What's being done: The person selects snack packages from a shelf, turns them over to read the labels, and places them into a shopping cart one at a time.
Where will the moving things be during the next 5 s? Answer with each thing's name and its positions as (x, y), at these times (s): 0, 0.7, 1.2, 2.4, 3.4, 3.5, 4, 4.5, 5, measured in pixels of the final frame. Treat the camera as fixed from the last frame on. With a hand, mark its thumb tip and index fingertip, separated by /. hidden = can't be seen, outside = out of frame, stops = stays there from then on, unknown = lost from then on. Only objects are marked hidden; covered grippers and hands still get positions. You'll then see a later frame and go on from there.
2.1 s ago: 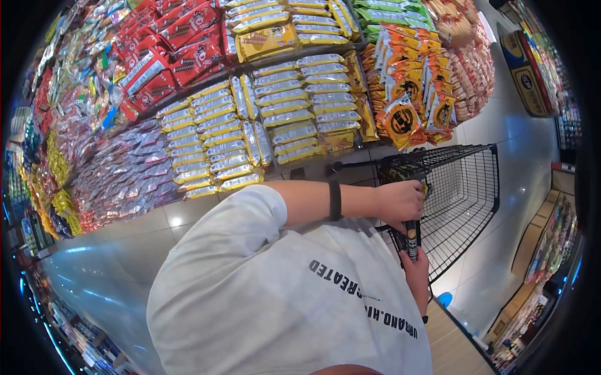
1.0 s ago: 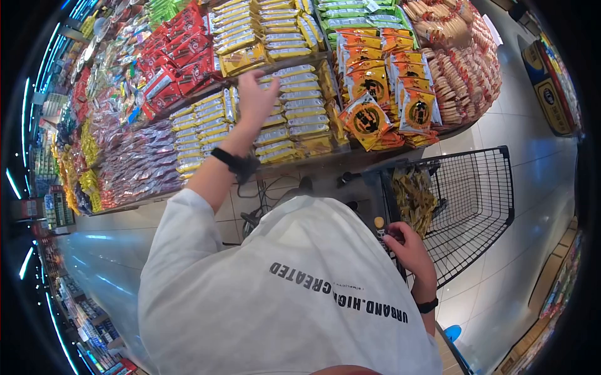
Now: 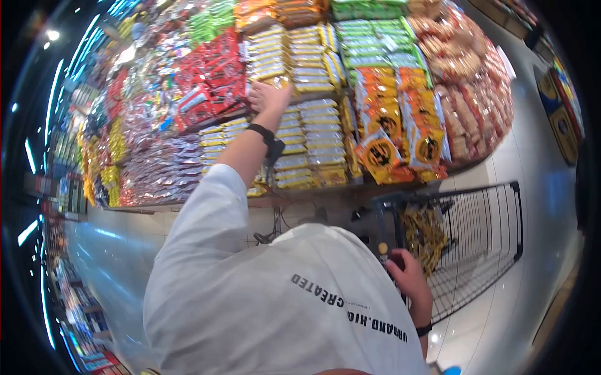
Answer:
yellow snack packet: (274, 84) (268, 92) (263, 97) (449, 212) (427, 258) (427, 258) hidden hidden hidden
left hand: (290, 87)/(254, 87) (281, 94)/(251, 89) (247, 104)/(261, 94) (387, 217)/(399, 205) (380, 233)/(391, 224) (379, 233)/(389, 224) (355, 174)/(358, 171) (284, 97)/(280, 91) (271, 93)/(270, 80)
right hand: (387, 264)/(392, 254) (383, 261)/(390, 252) (384, 256)/(390, 247) (441, 232)/(443, 222) (423, 258)/(419, 266) (423, 259)/(419, 263) (426, 256)/(422, 259) (444, 244)/(440, 245) (447, 240)/(444, 240)

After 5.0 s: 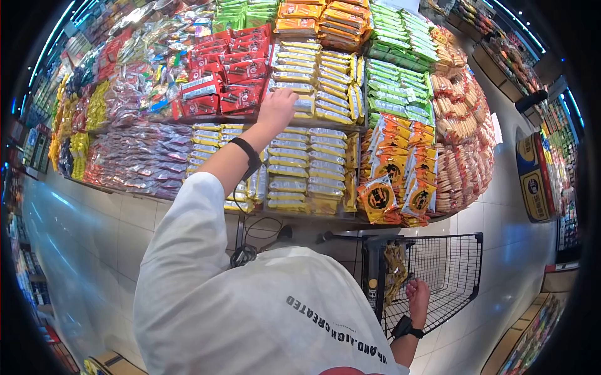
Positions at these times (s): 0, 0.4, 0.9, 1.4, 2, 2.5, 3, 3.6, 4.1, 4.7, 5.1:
yellow snack packet: (297, 101) (299, 99) (298, 96) (296, 99) (306, 112) (388, 244) (409, 267) (432, 271) (403, 292) hidden hidden
left hand: (291, 110)/(296, 97) (292, 104)/(299, 92) (293, 103)/(300, 93) (293, 110)/(299, 99) (302, 124)/(310, 109) (384, 245)/(394, 223) (401, 258)/(399, 254) (394, 271)/(400, 262) (392, 275)/(398, 266) (390, 245)/(391, 242) (312, 109)/(310, 98)
right hand: (420, 279)/(416, 279) (419, 277)/(415, 277) (421, 275)/(417, 275) (423, 271)/(418, 270) (425, 261)/(422, 256) (408, 261)/(413, 246) (422, 270)/(423, 263) (444, 280)/(437, 277) (399, 292)/(395, 296) (387, 290)/(382, 293) (415, 282)/(410, 282)

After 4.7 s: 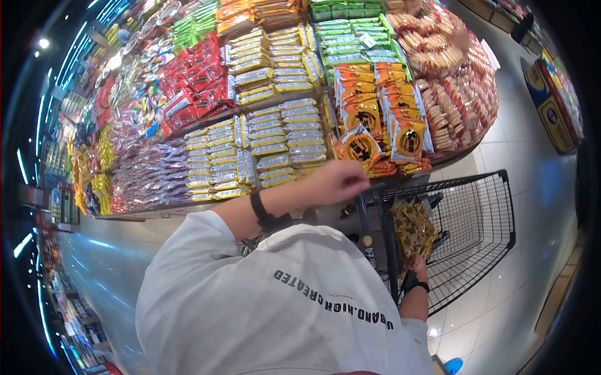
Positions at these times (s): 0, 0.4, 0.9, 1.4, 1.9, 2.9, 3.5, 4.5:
yellow snack packet: hidden hidden (250, 76) (250, 72) (314, 103) (409, 234) (451, 235) (415, 254)
left hand: (364, 193)/(365, 189) (261, 86)/(255, 78) (247, 86)/(244, 74) (248, 80)/(244, 71) (299, 110)/(302, 107) (400, 225)/(406, 218) (396, 227)/(403, 219) (396, 239)/(397, 234)
right hand: (413, 252)/(409, 256) (437, 237)/(432, 238) (439, 222)/(434, 223) (438, 215)/(433, 214) (431, 205)/(424, 204) (418, 244)/(418, 238) (459, 244)/(452, 239) (414, 250)/(409, 254)

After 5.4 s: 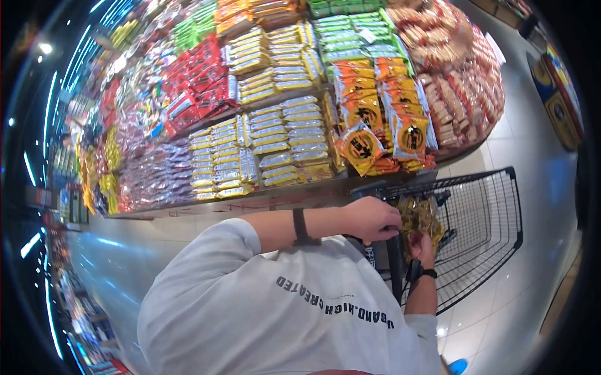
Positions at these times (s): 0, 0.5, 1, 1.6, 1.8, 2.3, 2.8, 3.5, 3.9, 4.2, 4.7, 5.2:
yellow snack packet: hidden hidden hidden hidden hidden (248, 64) (251, 68) (312, 90) (398, 185) (407, 199) (445, 215) (423, 253)
left hand: (393, 234)/(394, 227) (371, 239)/(374, 233) (359, 232)/(363, 226) (262, 81)/(257, 78) (254, 75)/(248, 68) (246, 69)/(246, 63) (245, 70)/(247, 64) (305, 100)/(304, 88) (386, 185)/(394, 181) (398, 193)/(406, 187) (390, 229)/(395, 215) (384, 238)/(393, 223)
right hand: (419, 228)/(416, 232) (410, 214)/(405, 214) (378, 225)/(389, 212) (379, 226)/(389, 217) (379, 226)/(388, 218) (378, 228)/(387, 220) (376, 229)/(386, 219) (376, 225)/(385, 220) (434, 199)/(414, 196) (445, 199)/(425, 194) (459, 225)/(453, 223) (430, 254)/(425, 257)

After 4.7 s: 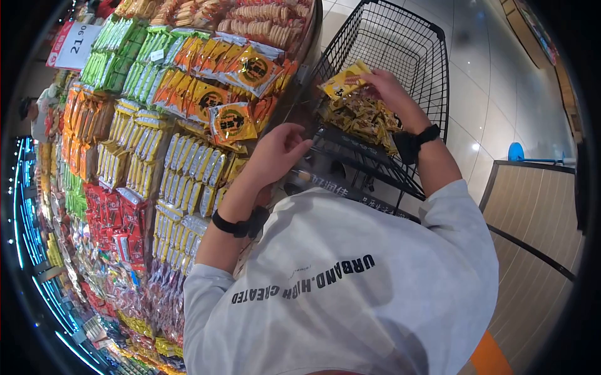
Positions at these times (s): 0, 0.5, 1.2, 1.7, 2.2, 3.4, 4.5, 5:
yellow snack packet: (346, 81) (378, 122) hidden hidden hidden hidden hidden hidden
yellow snack packet: hidden hidden hidden (104, 183) (108, 177) (108, 165) (322, 106) (371, 107)
left hand: (308, 144)/(301, 131) (315, 155)/(308, 138) (275, 152)/(275, 142) (134, 175)/(131, 174) (122, 171)/(111, 170) (114, 165)/(108, 167) (314, 114)/(307, 93) (303, 140)/(300, 131)
right hand: (363, 73)/(360, 77) (384, 116)/(383, 123) (373, 112)/(371, 119) (356, 93)/(354, 98) (324, 98)/(324, 101) (334, 96)/(328, 94) (338, 90)/(335, 85) (371, 103)/(371, 107)

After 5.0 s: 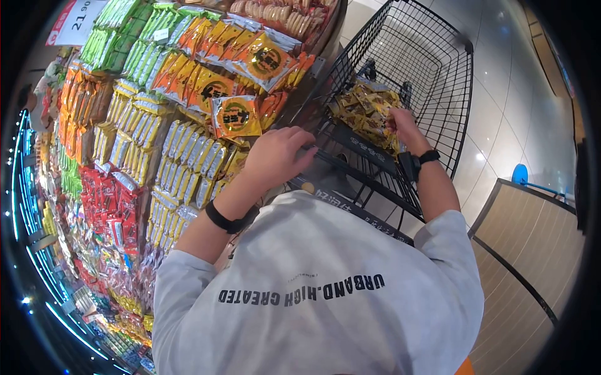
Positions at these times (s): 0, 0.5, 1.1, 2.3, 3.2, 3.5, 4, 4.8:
yellow snack packet: (388, 116) (387, 130) hidden hidden hidden hidden hidden hidden
yellow snack packet: hidden hidden (97, 177) (109, 154) (186, 177) (268, 187) (350, 141) (393, 133)
left hand: (312, 151)/(309, 141) (309, 149)/(304, 141) (288, 157)/(287, 151) (122, 151)/(112, 143) (207, 136)/(239, 121) (281, 147)/(303, 138) (304, 136)/(317, 135) (319, 151)/(324, 139)
right hand: (388, 110)/(387, 114) (386, 129)/(385, 130) (377, 111)/(374, 116) (361, 131)/(358, 133) (318, 125)/(315, 118) (310, 149)/(304, 133) (367, 119)/(359, 116) (392, 130)/(391, 135)

